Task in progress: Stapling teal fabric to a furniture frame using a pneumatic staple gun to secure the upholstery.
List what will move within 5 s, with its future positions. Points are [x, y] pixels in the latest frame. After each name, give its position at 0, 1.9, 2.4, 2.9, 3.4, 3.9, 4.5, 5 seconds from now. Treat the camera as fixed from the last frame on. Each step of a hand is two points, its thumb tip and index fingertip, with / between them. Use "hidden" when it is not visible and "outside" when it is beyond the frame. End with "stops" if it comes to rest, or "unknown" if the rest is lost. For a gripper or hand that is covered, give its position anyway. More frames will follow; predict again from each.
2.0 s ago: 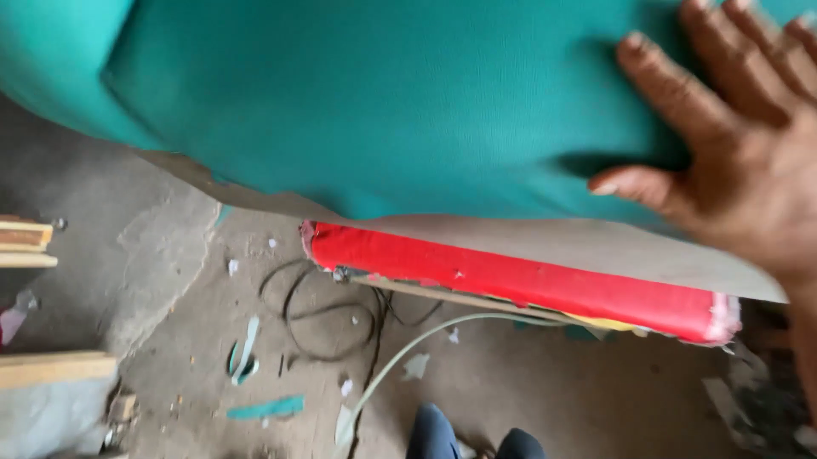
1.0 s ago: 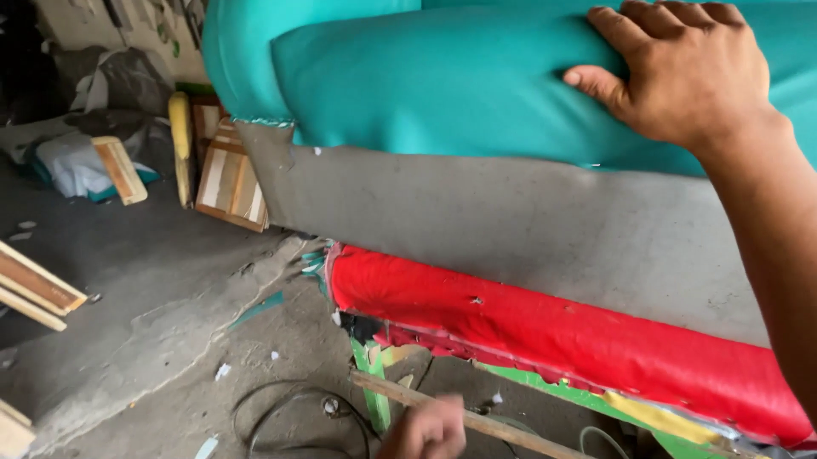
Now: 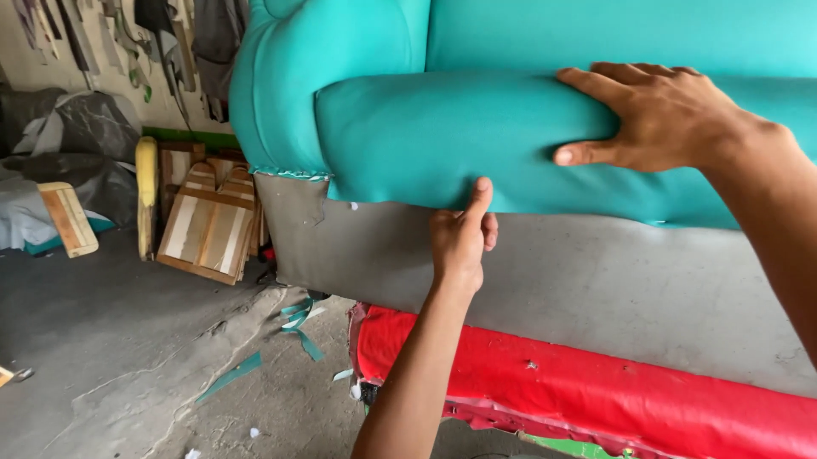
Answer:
black pneumatic staple gun: hidden hidden hidden hidden [455, 321] [496, 361] [496, 299] [488, 264]
teal upholstery fabric: [562, 147] [531, 184] [539, 168] [525, 165] [498, 183] [498, 216] [505, 220] [504, 225]
right hand: [558, 160]/[562, 67] [507, 176]/[528, 197] [497, 195]/[512, 240] [492, 205]/[486, 251] [494, 233]/[492, 263] [509, 268]/[513, 277] [507, 238]/[504, 259] [516, 236]/[511, 260]

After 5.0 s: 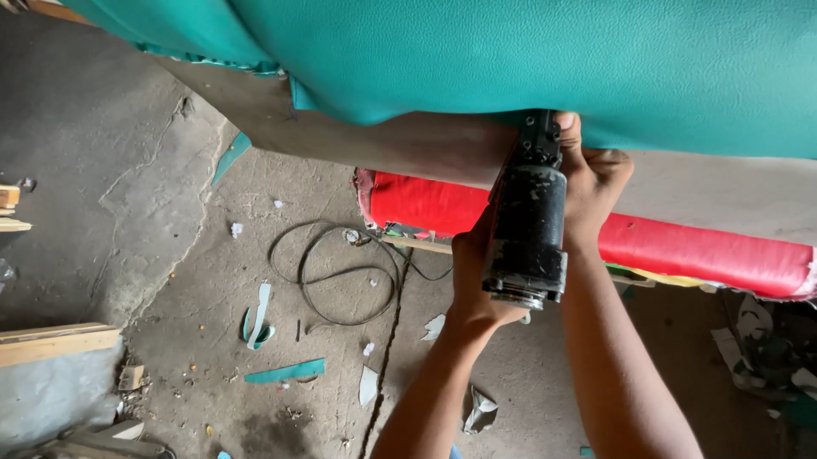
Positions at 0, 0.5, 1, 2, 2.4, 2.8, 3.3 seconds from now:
black pneumatic staple gun: [527, 217] [509, 225] [534, 242] [600, 234] [584, 226] [562, 210] [537, 282]
teal upholstery fabric: [549, 64] [583, 68] [584, 79] [596, 84] [578, 83] [573, 76] [628, 75]
left hand: [532, 240]/[530, 236] [500, 235]/[506, 241] [528, 252]/[526, 264] [599, 249]/[584, 211] [583, 248]/[570, 218] [565, 232]/[555, 222] [564, 296]/[575, 301]
right hand: [565, 126]/[551, 164] [674, 152]/[662, 185] [655, 132]/[645, 169] [659, 117]/[664, 197] [662, 124]/[630, 179] [662, 121]/[630, 173] [749, 156]/[740, 186]

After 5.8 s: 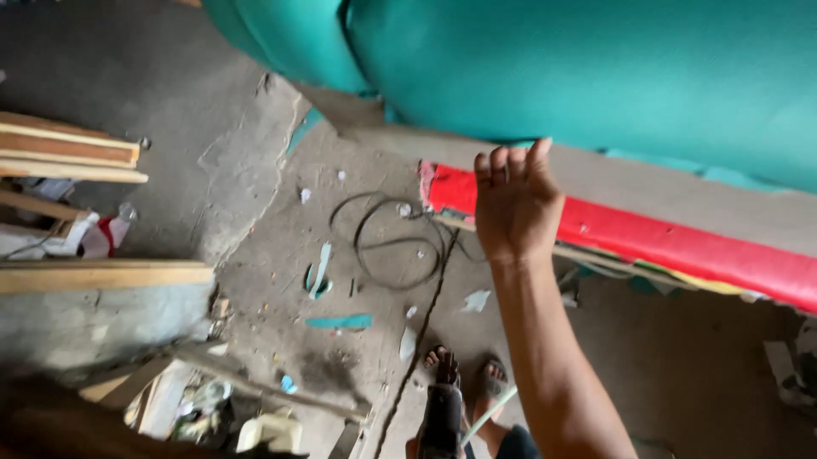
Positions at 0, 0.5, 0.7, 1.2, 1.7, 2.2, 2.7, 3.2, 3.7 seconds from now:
black pneumatic staple gun: hidden hidden [418, 332] [465, 220] [482, 204] [479, 203] [488, 210] [508, 222] [524, 217]
teal upholstery fabric: [587, 74] [562, 113] [550, 114] [539, 119] [524, 117] [531, 114] [536, 114] [549, 118] [560, 118]
right hand: [541, 150]/[526, 140] [500, 143]/[502, 162] [500, 143]/[501, 169] [502, 123]/[508, 170] [506, 117]/[511, 172] [516, 131]/[514, 172] [525, 133]/[525, 182] [555, 135]/[547, 177] [556, 136]/[557, 187]

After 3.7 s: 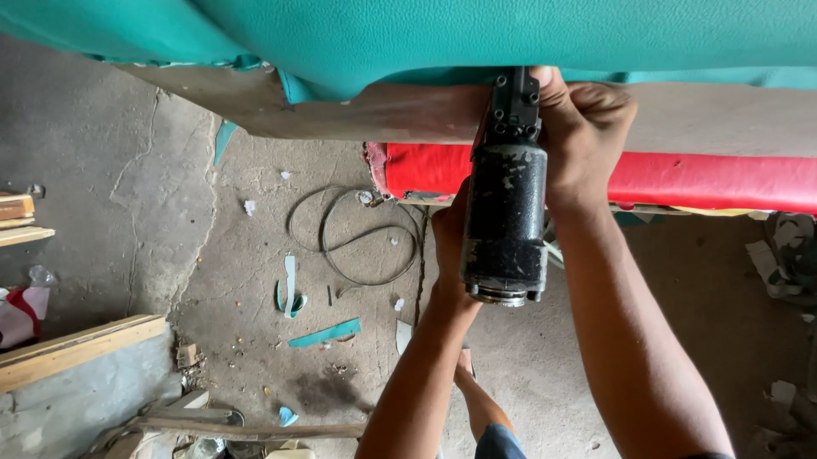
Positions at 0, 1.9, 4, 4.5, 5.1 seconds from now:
black pneumatic staple gun: [507, 191] [360, 278] hidden hidden hidden
teal upholstery fabric: [536, 36] [436, 27] [463, 85] [477, 113] [479, 56]
left hand: [508, 197]/[500, 206] [368, 305]/[368, 290] unknown
right hand: [536, 66]/[550, 143] [351, 85]/[381, 134] [328, 52]/[309, 66] [302, 116]/[303, 77] [335, 86]/[347, 80]

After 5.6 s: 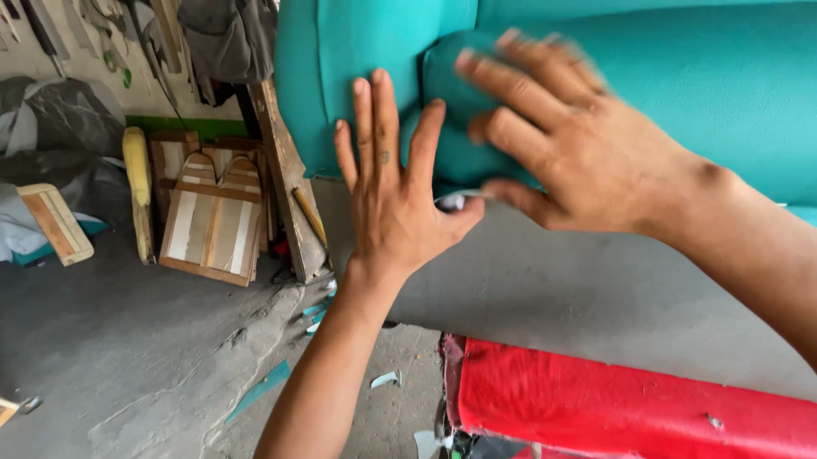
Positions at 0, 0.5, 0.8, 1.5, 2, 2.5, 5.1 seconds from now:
teal upholstery fabric: [638, 102] [646, 99] [656, 109] [614, 109] [580, 112] [594, 114] [665, 120]
left hand: [485, 184]/[437, 110] [464, 179]/[457, 131] [486, 186]/[413, 134] [451, 187]/[443, 180] [443, 187]/[447, 173] [454, 199]/[468, 182] outside
right hand: [494, 188]/[489, 131] [489, 214]/[461, 84] [492, 165]/[482, 30] [484, 177]/[476, 18] [478, 181]/[437, 42] [486, 186]/[448, 46] [484, 193]/[482, 239]

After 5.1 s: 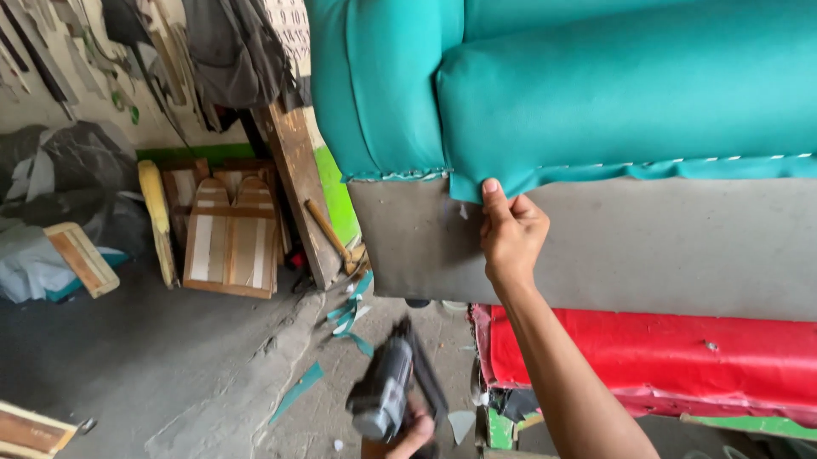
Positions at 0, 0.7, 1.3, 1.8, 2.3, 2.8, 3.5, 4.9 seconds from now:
black pneumatic staple gun: [393, 382] [455, 244] [469, 238] [484, 241] [481, 238] [499, 233] [431, 305] hidden
teal upholstery fabric: [632, 102] [649, 113] [643, 111] [647, 116] [642, 122] [643, 122] [628, 111] [772, 96]
left hand: [432, 446]/[419, 436] [497, 299]/[497, 334] [507, 283]/[514, 312] [521, 288]/[524, 320] [515, 286]/[526, 273] [535, 282]/[546, 282] [465, 349]/[465, 304] unknown
right hand: [491, 180]/[494, 219] [492, 188]/[492, 219] [501, 187]/[496, 219] [513, 184]/[513, 223] [530, 180]/[514, 210] [529, 184]/[523, 221] [476, 179]/[477, 222] outside

